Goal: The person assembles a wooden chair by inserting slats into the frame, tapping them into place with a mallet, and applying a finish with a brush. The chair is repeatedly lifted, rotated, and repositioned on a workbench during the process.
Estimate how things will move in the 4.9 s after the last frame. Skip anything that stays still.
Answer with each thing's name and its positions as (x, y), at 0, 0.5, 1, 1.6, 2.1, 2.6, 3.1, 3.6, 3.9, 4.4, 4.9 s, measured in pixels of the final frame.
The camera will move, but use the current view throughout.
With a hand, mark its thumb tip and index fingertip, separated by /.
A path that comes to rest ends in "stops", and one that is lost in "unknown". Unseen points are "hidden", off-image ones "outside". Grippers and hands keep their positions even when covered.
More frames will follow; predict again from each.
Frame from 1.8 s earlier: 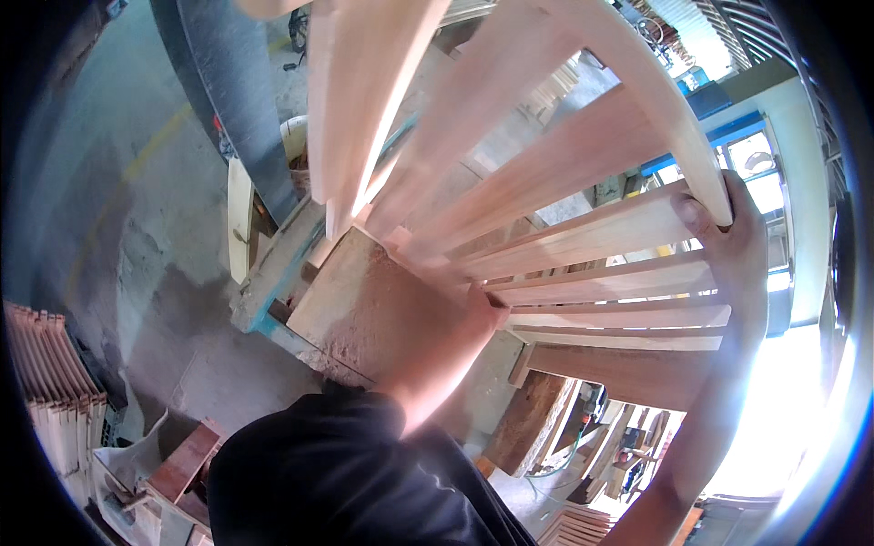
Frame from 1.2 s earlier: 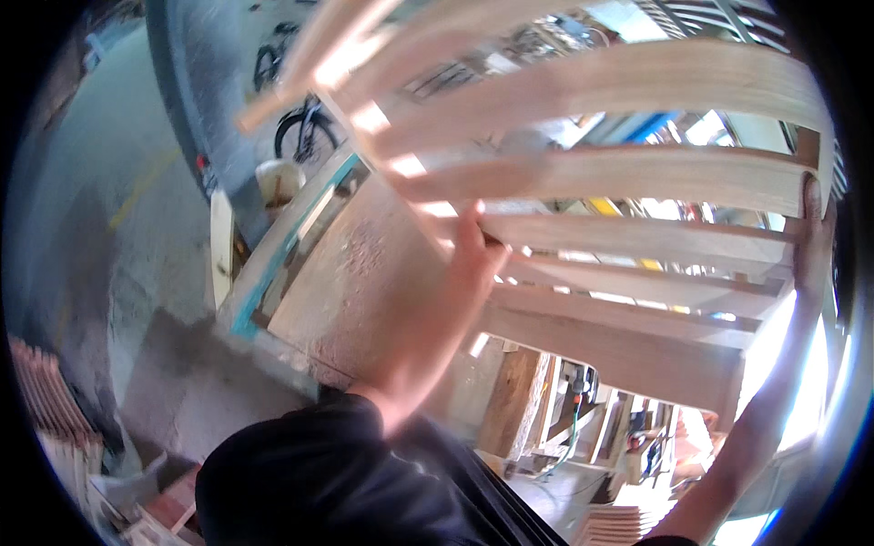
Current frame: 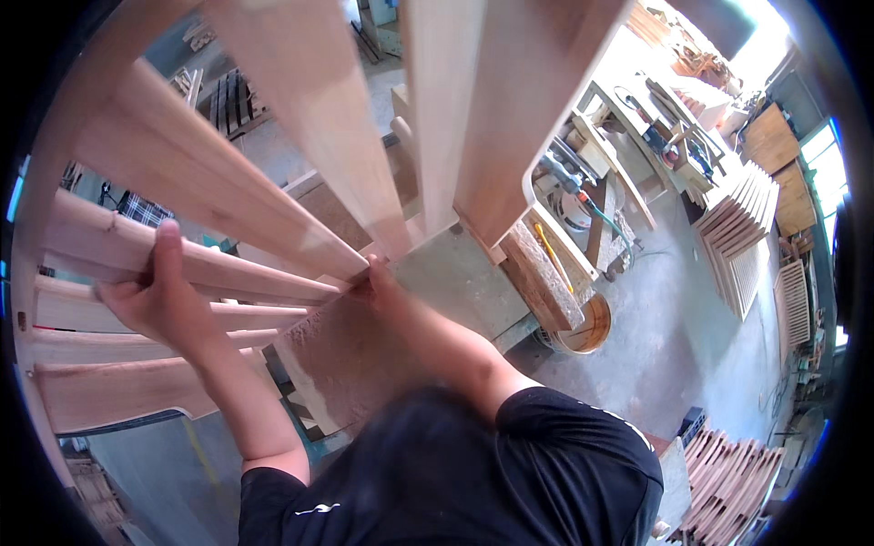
slatted wooden chair frame: (273, 191) (294, 195) (290, 239) (293, 214) (303, 206) (297, 204) (296, 207) (297, 209) (297, 210) (307, 206) (271, 228)
small yellow brush: (550, 254) (550, 254) (550, 254) (581, 219) outside outside outside (586, 62) (588, 24) (588, 184) (600, 358)
left hand: (167, 214)/(129, 233) (249, 191)/(177, 194) (228, 221)/(183, 233) (234, 218)/(192, 232) (243, 216)/(193, 229) (249, 214)/(202, 224) (248, 216)/(201, 227) (246, 214)/(200, 225) (244, 215)/(198, 225) (248, 204)/(204, 217) (562, 307)/(544, 267)
right hand: (370, 254)/(352, 261) (366, 256)/(357, 268) (472, 258)/(472, 254) (576, 243)/(577, 245) (686, 11)/outside outside outside (630, 99)/(613, 85) (631, 106)/(617, 54) (635, 240)/(629, 213) (609, 363)/(604, 365)

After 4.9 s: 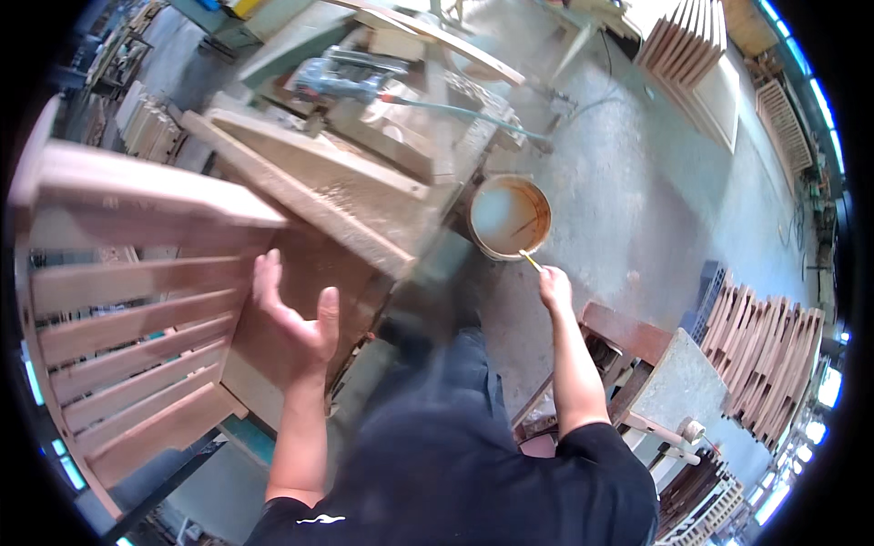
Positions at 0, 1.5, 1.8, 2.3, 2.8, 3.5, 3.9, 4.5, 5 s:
slatted wooden chair frame: (137, 321) (137, 321) (137, 321) (130, 298) (129, 300) (130, 305) stops
small yellow brush: (533, 263) (535, 258) (587, 210) hidden hidden hidden (30, 239) (21, 269) hidden
left hand: (322, 284)/(266, 257) (425, 260)/(396, 226) (248, 331)/(196, 310) (46, 351)/(34, 346) (47, 356)/(39, 356) stops
right hand: (545, 267)/(544, 269) (536, 271)/(537, 276) (587, 234)/(584, 229) unknown

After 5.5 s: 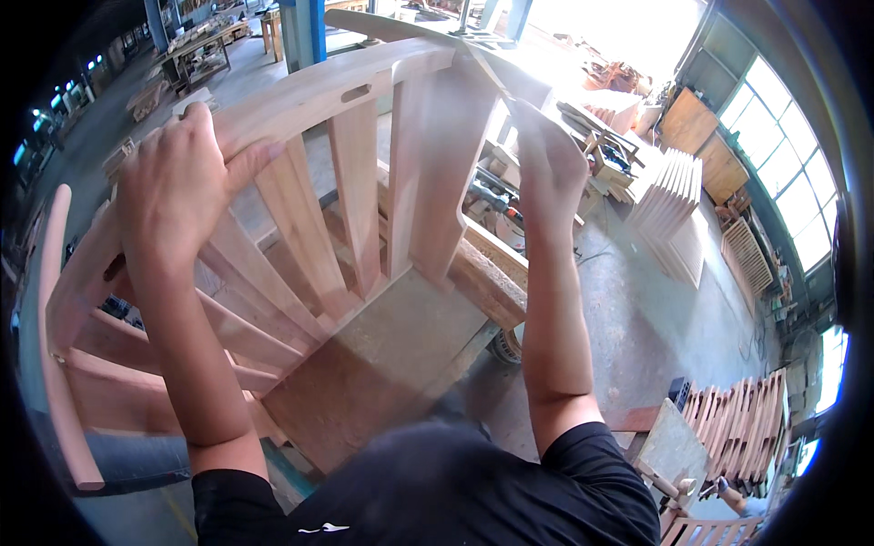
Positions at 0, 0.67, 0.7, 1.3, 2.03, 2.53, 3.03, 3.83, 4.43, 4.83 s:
slatted wooden chair frame: (287, 239) (288, 243) (288, 244) (288, 242) (276, 261) (276, 261) (276, 261) (276, 261) (270, 239) (275, 260)
small yellow brush: (494, 79) (478, 107) (477, 107) (480, 141) (540, 338) (510, 342) (520, 354) (476, 247) (72, 345) (96, 344)
left hand: (272, 145)/(202, 135) (274, 147)/(203, 131) (274, 147)/(203, 131) (278, 142)/(202, 128) (551, 310)/(535, 285) (528, 319)/(524, 318) (539, 315)/(530, 309) (145, 416)/(105, 418) (150, 382)/(116, 346) (151, 383)/(118, 344)
right hand: (521, 125)/(515, 110) (497, 149)/(489, 120) (497, 150)/(489, 122) (517, 189)/(510, 180) (548, 344)/(543, 346) (517, 343)/(513, 348) (533, 348)/(532, 351) (511, 296)/(501, 276) (145, 374)/(95, 361) (156, 374)/(117, 369)

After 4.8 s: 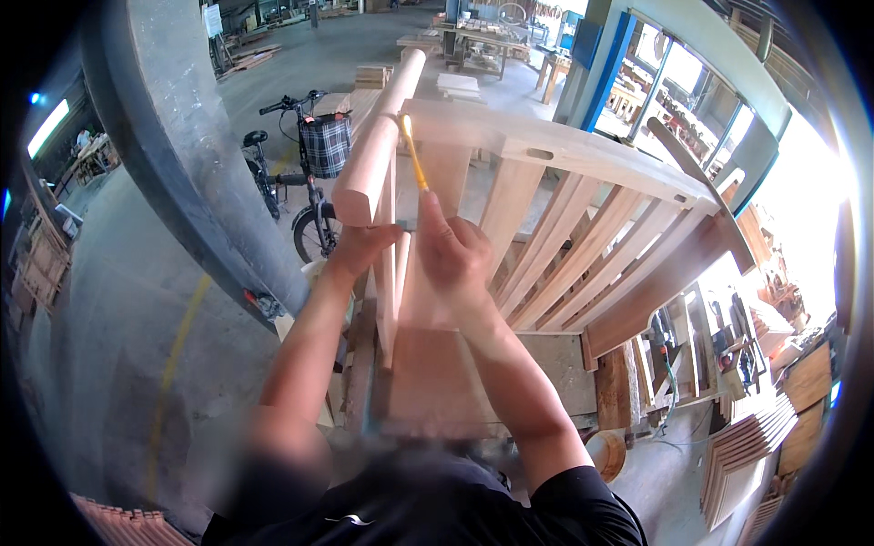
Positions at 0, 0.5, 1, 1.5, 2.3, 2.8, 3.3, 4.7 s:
slatted wooden chair frame: (539, 246) (536, 243) (536, 236) (529, 270) (515, 257) (515, 268) (505, 266) (517, 243)
small yellow brush: (417, 164) (418, 191) (486, 268) hidden hidden hidden hidden hidden
left hand: (401, 229)/(382, 184) (393, 230)/(376, 188) (387, 227)/(374, 187) (348, 208)/(350, 200) (385, 283)/(372, 293) (380, 276)/(366, 282) (372, 275)/(359, 274) (382, 275)/(372, 274)
right hand: (431, 228)/(430, 193) (451, 250)/(448, 214) (514, 310)/(512, 284) (655, 386)/(653, 387) (647, 296)/(650, 291) (640, 288)/(643, 289) (636, 290)/(640, 293) (641, 288)/(643, 298)

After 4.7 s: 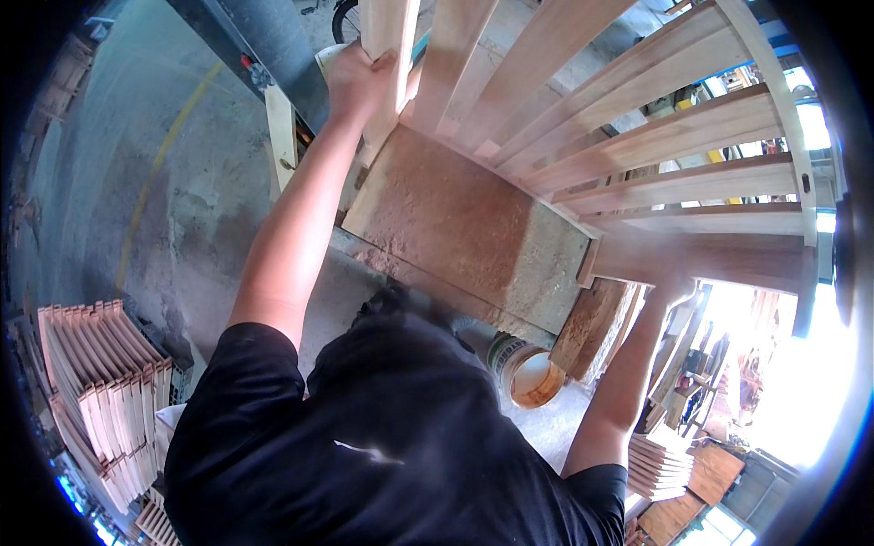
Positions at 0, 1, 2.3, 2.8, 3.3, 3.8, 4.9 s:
slatted wooden chair frame: (580, 109) (573, 126) (575, 115) (579, 116) (582, 118) (584, 112) (565, 140)
left hand: (396, 54)/(385, 51) (395, 54)/(376, 58) (396, 52)/(383, 53) (397, 52)/(385, 50) (398, 52)/(384, 49) (396, 53)/(383, 51) (383, 54)/(363, 56)
right hand: (679, 254)/(674, 264) (676, 261)/(675, 265) (675, 259)/(669, 270) (677, 258)/(670, 270) (677, 257)/(667, 274) (678, 254)/(667, 274) (606, 354)/(606, 359)

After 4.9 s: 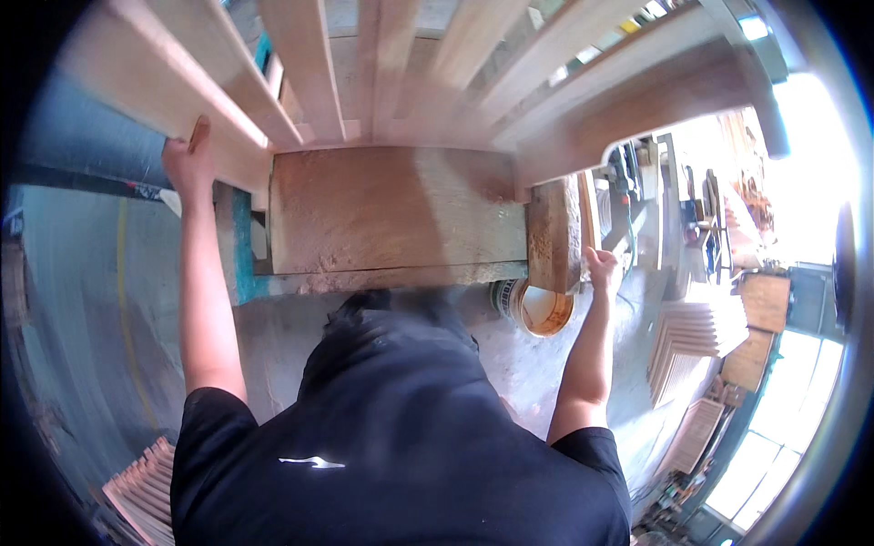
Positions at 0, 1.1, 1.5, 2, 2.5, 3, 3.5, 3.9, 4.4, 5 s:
slatted wooden chair frame: (410, 75) (361, 16) (509, 73) (509, 73) (509, 73) (509, 73) (509, 73) (509, 73) (377, 30) (376, 30)
small yellow brush: hidden (594, 207) (596, 293) (524, 296) (516, 289) (540, 337) (606, 310) (405, 214) (278, 148) (280, 168)
left hand: (204, 116)/(195, 128) (215, 145)/(185, 134) (563, 283)/(579, 249) (571, 275)/(571, 253) (570, 280)/(564, 258) (564, 278)/(576, 257) (381, 266)/(339, 233) (209, 138)/(171, 126) (209, 112)/(210, 113) (211, 112)/(213, 120)
right hand: (590, 248)/(593, 252) (588, 236)/(579, 239) (585, 303)/(582, 298) (528, 305)/(523, 304) (517, 295)/(511, 296) (531, 340)/(527, 343) (587, 327)/(582, 320) (428, 254)/(426, 236) (283, 176)/(286, 150) (296, 181)/(301, 182)

